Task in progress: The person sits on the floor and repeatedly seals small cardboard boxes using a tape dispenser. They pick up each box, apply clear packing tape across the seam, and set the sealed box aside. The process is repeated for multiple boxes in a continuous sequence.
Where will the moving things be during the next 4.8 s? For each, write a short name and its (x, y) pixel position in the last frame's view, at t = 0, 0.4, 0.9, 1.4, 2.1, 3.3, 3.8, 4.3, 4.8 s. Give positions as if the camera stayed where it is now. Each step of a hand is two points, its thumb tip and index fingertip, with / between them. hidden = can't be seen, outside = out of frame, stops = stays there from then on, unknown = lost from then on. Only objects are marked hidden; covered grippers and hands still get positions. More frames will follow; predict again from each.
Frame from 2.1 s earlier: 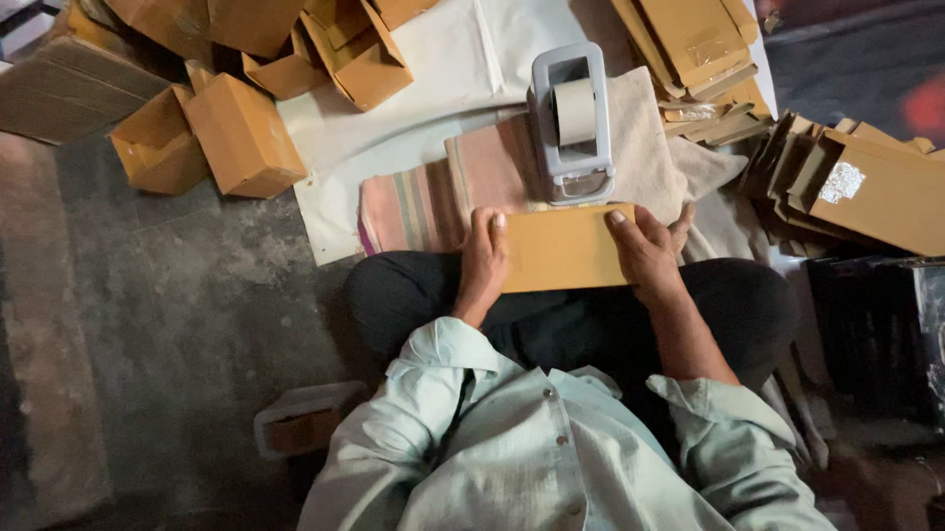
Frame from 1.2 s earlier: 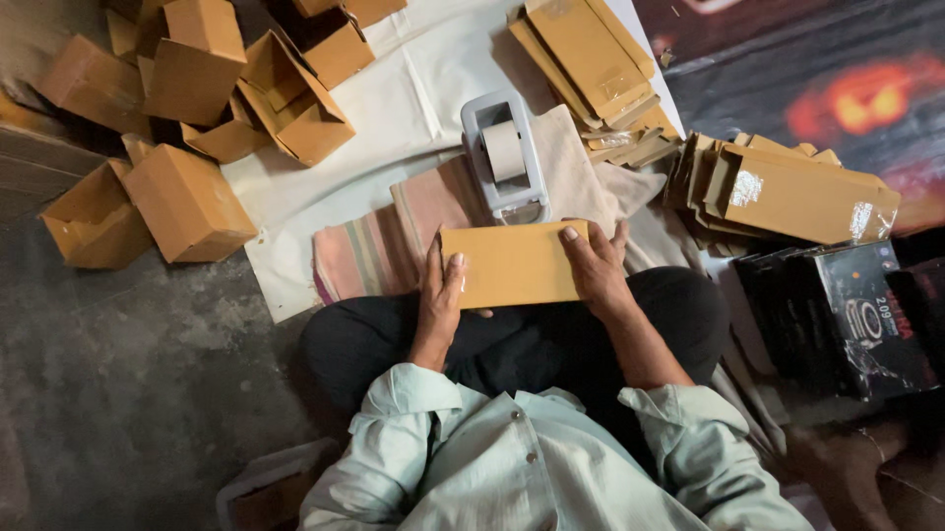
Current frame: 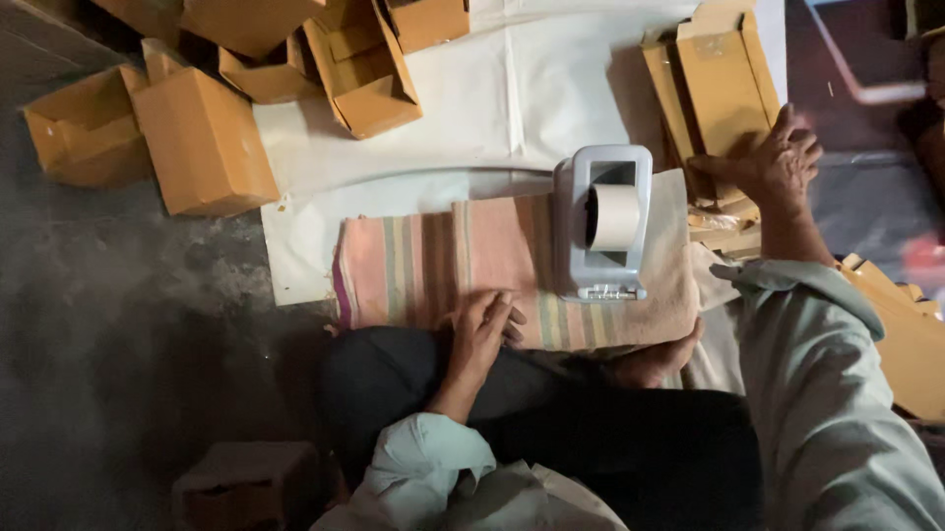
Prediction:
small brown cardboard box: (727, 91) (782, 141) (570, 403) (582, 403) (586, 411) (606, 498) (595, 454) (613, 444) (610, 417)
left hand: (505, 298)/(517, 300) (518, 295)/(526, 305) (555, 317)/(508, 251) (559, 314)/(530, 266) (555, 286)/(537, 275) (592, 377)/(558, 318) (594, 340)/(590, 329) (624, 341)/(625, 322) (614, 312)/(619, 301)
right hand: (698, 165)/(791, 110) (739, 234)/(879, 170) (552, 458)/(639, 394) (611, 331)/(619, 273) (597, 330)/(615, 262) (624, 376)/(623, 351) (693, 283)/(689, 267) (646, 260)/(636, 270) (633, 255)/(643, 258)

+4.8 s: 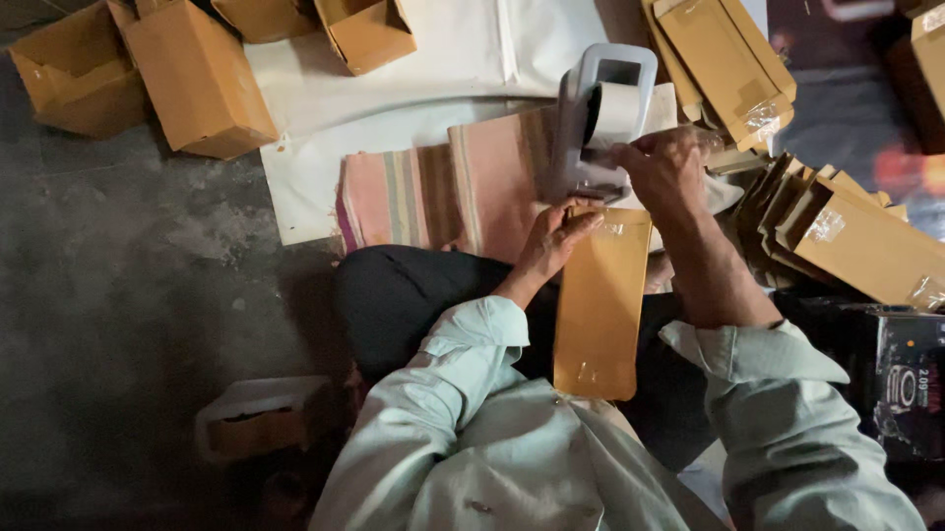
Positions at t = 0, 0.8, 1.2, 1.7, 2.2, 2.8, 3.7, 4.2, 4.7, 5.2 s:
small brown cardboard box: (601, 302) (581, 300) (574, 298) (583, 296) (590, 305) (577, 327) (585, 324) (587, 344) (596, 362) (588, 353)
left hand: (598, 217)/(602, 209) (576, 209)/(587, 203) (583, 208)/(591, 202) (594, 218)/(588, 207) (573, 188)/(587, 186) (608, 208)/(608, 214) (605, 206)/(599, 211) (592, 240)/(595, 236) (614, 322)/(609, 279) (608, 296)/(596, 283)
right hand: (616, 153)/(624, 159) (620, 223)/(638, 216) (611, 225)/(628, 227) (603, 235)/(621, 224) (622, 237)/(627, 226) (608, 253)/(599, 261) (605, 254)/(593, 247) (600, 280)/(598, 258) (586, 336)/(610, 302) (580, 329)/(593, 305)

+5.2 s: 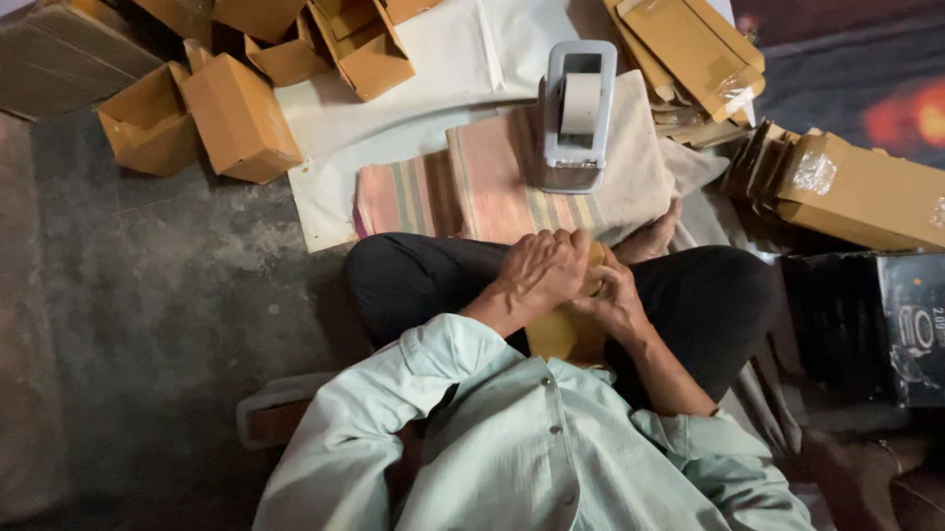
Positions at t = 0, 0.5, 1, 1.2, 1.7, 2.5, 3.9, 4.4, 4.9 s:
small brown cardboard box: (569, 313) (541, 283) (672, 172) (825, 103) (857, 189) stops
small brown cardboard box: (692, 49) (692, 49) (692, 49) (692, 49) (692, 49) (679, 50) (550, 272) (559, 275) (560, 276)
left hand: (579, 257)/(568, 247) (557, 194)/(516, 199) (514, 178)/(494, 107) (544, 203)/(535, 190) (530, 230)/(527, 237) (517, 231)/(510, 241) (511, 210)/(525, 208) (538, 212)/(531, 204) (563, 219)/(550, 207)
right hand: (565, 298)/(573, 274) (549, 298)/(553, 265) (672, 232)/(680, 211) (798, 176)/(807, 186) (751, 139)/(736, 146) (692, 131)/(739, 49) (582, 213)/(579, 205) (593, 215)/(583, 208) (581, 223)/(583, 211)

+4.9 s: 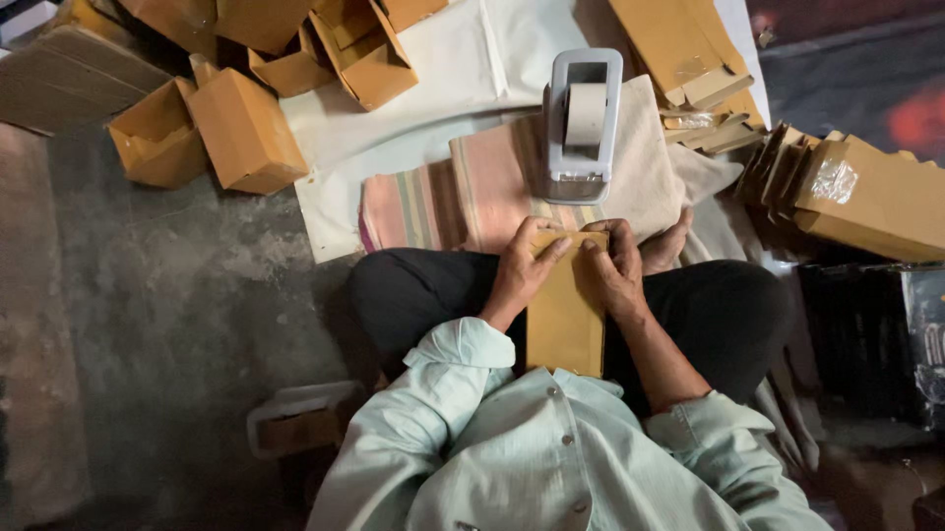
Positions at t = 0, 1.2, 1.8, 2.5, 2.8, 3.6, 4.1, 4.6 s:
small brown cardboard box: (565, 301) (462, 266) (447, 251) (473, 252) (499, 260) (516, 249) (553, 281) (533, 314)
left hand: (569, 241)/(556, 227) (558, 213)/(570, 205) (548, 214)/(559, 208) (561, 223)/(555, 209) (572, 213)/(584, 213) (580, 199)/(583, 216) (574, 214)/(571, 227) (571, 263)/(564, 223)
right hand: (588, 244)/(590, 231) (583, 225)/(594, 222) (577, 221)/(598, 224) (573, 233)/(628, 224) (581, 236)/(590, 231) (566, 243)/(566, 236) (566, 253)/(567, 244) (551, 297)/(569, 269)

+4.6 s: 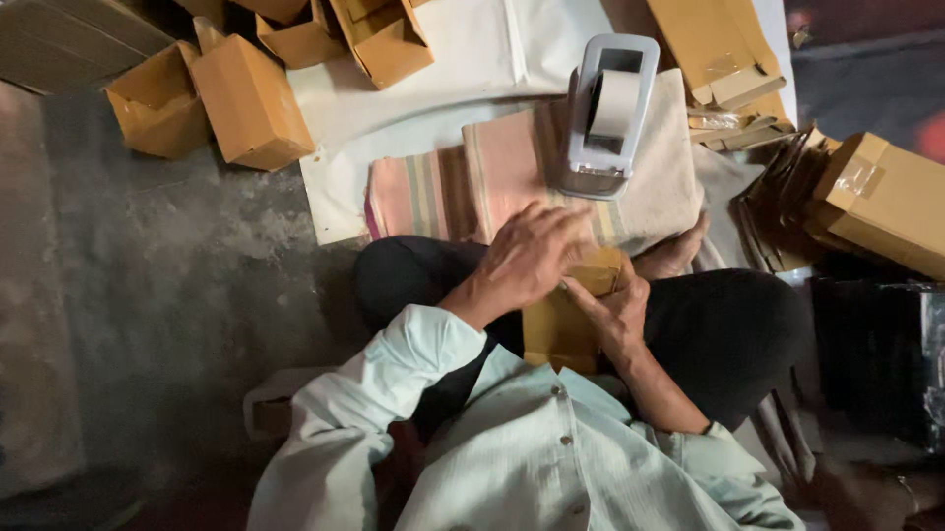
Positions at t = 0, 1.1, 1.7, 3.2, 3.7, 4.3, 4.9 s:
small brown cardboard box: (571, 307) (587, 258) (599, 252) (587, 225) (584, 216) (913, 94) (923, 186)
left hand: (593, 251)/(588, 209) (504, 222)/(514, 240) (517, 220)/(530, 204) (515, 190)/(521, 188) (520, 207)/(519, 214) (588, 190)/(593, 156) (596, 249)/(579, 253)
right hand: (567, 283)/(586, 256) (649, 249)/(653, 224) (691, 225)/(670, 203) (657, 203)/(656, 186) (656, 200)/(652, 185) outside/(937, 143) (723, 70)/(793, 15)

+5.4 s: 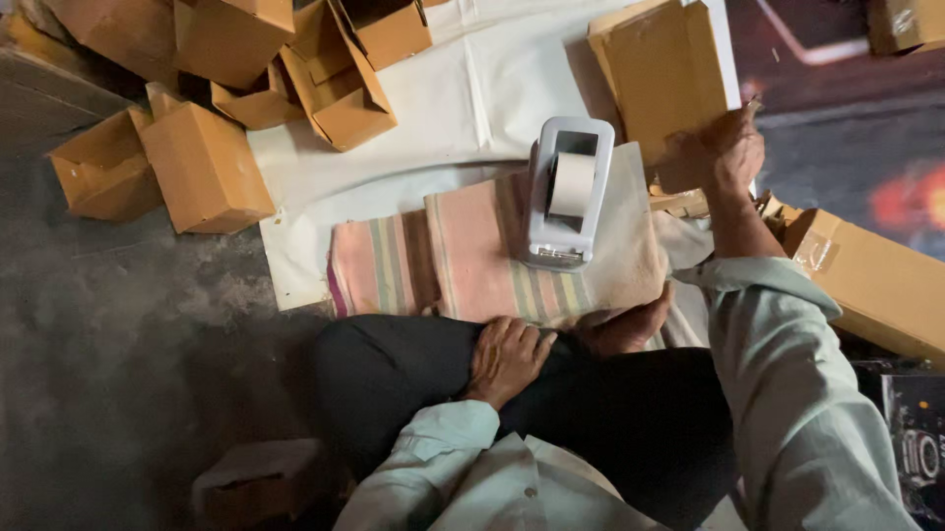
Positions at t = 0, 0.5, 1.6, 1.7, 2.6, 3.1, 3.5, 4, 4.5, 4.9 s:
small brown cardboard box: (667, 89) (626, 277) (533, 402) (533, 402) (536, 413) (536, 406) (554, 379) (541, 377) (538, 367) (545, 373)
left hand: (551, 338)/(532, 342) (557, 358)/(545, 310) (518, 349)/(504, 300) (513, 349)/(505, 302) (516, 344)/(514, 340) (537, 341)/(524, 323) (560, 306)/(558, 285) (557, 303)/(564, 284) (554, 284)/(559, 273) (543, 286)/(554, 280)
right hand: (686, 144)/(748, 102) (649, 346)/(653, 344) (562, 345)/(572, 312) (568, 342)/(572, 315) (576, 337)/(561, 327) (570, 341)/(571, 321) (591, 250)/(606, 242) (574, 244)/(589, 246) (576, 303)/(581, 300) (572, 306)/(599, 307)

